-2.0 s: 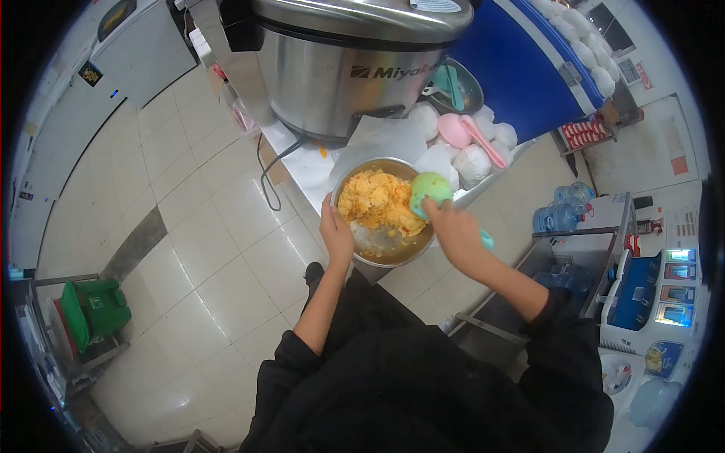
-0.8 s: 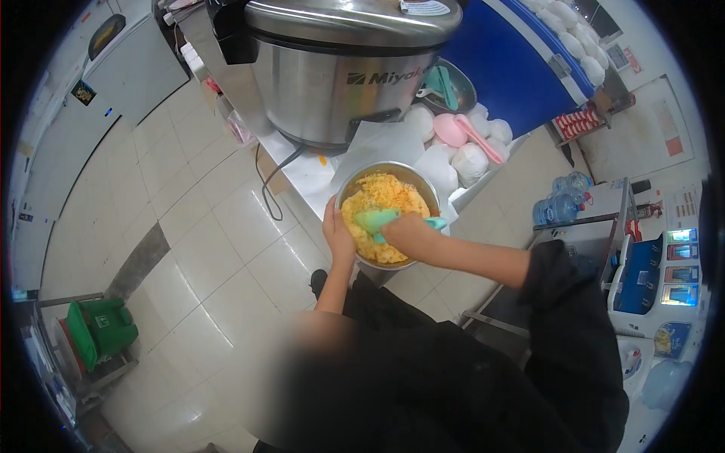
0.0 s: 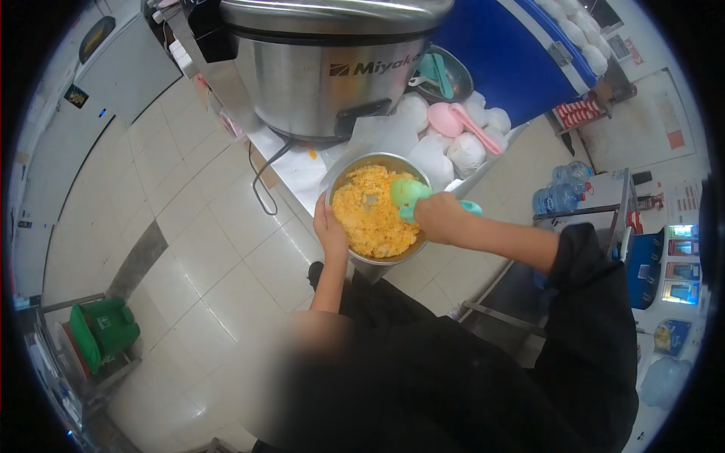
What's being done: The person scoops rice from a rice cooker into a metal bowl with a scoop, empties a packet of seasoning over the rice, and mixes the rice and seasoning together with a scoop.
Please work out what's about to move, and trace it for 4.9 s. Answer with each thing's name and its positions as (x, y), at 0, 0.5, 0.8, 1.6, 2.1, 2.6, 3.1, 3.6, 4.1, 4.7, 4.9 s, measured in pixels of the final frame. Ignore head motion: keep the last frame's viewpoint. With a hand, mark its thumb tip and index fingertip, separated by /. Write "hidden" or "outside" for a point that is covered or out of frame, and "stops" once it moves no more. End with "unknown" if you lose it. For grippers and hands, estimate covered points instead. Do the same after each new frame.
green and teal rice scoop: (412, 197) (396, 196) (375, 231) (409, 230) (404, 229) (396, 229) (385, 222) (399, 225) (384, 185) (379, 203) (416, 188)
metal bowl of seasoned rice: (378, 208) (382, 208) (384, 211) (395, 211) (392, 209) (390, 206) (389, 203) (387, 200) stops
right hand: (428, 226)/(432, 220) (408, 216)/(415, 199) (400, 245)/(394, 227) (433, 232)/(422, 222) (418, 222)/(429, 219) (405, 241)/(416, 225) (394, 225)/(403, 211) (402, 231)/(411, 218) (396, 191)/(408, 188) (390, 201)/(402, 190) (427, 193)/(434, 190)

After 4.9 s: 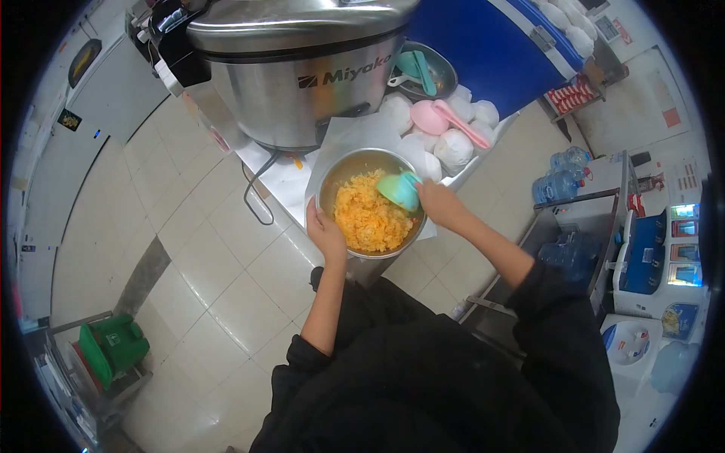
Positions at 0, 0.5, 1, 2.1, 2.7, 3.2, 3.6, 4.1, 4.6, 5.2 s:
green and teal rice scoop: (402, 190) (376, 189) (390, 204) (373, 205) (370, 206) (371, 203) (371, 207) (375, 162) (376, 196) (362, 196)
right hand: (413, 195)/(421, 191) (385, 196)/(398, 189) (395, 200)/(410, 193) (386, 206)/(397, 197) (378, 208)/(383, 190) (381, 200)/(390, 186) (380, 199)/(387, 184) (384, 170)/(390, 162) (392, 201)/(384, 183) (381, 195)/(371, 180)

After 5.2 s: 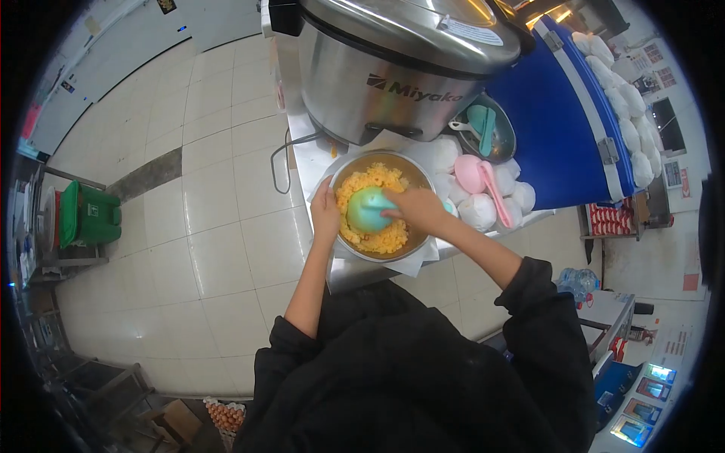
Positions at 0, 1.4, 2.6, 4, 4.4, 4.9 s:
green and teal rice scoop: (373, 210) (399, 222) (425, 191) (388, 241) (393, 236) (384, 243)
right hand: (390, 217)/(389, 200) (413, 220)/(424, 218) (441, 193)/(449, 189) (408, 238)/(416, 238) (408, 221)/(414, 226) (400, 236)/(407, 233)

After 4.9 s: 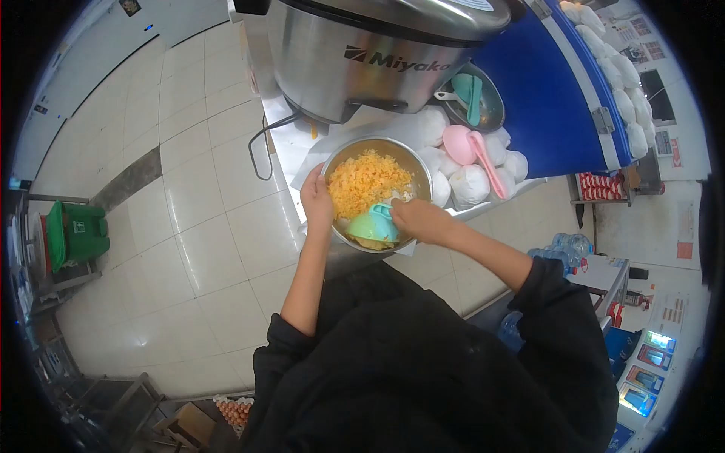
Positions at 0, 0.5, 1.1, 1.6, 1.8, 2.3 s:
green and teal rice scoop: (376, 225) (415, 194) (375, 229) (390, 210) (386, 199) (396, 210)
left hand: (322, 176)/(327, 165) (321, 179)/(324, 167) (323, 191)/(323, 177) (320, 192)/(323, 178) (317, 194)/(323, 179) (299, 194)/(324, 177)
right hand: (393, 216)/(399, 212) (434, 189)/(435, 206) (399, 219)/(407, 220) (404, 195)/(415, 212) (403, 188)/(407, 204) (411, 201)/(420, 222)

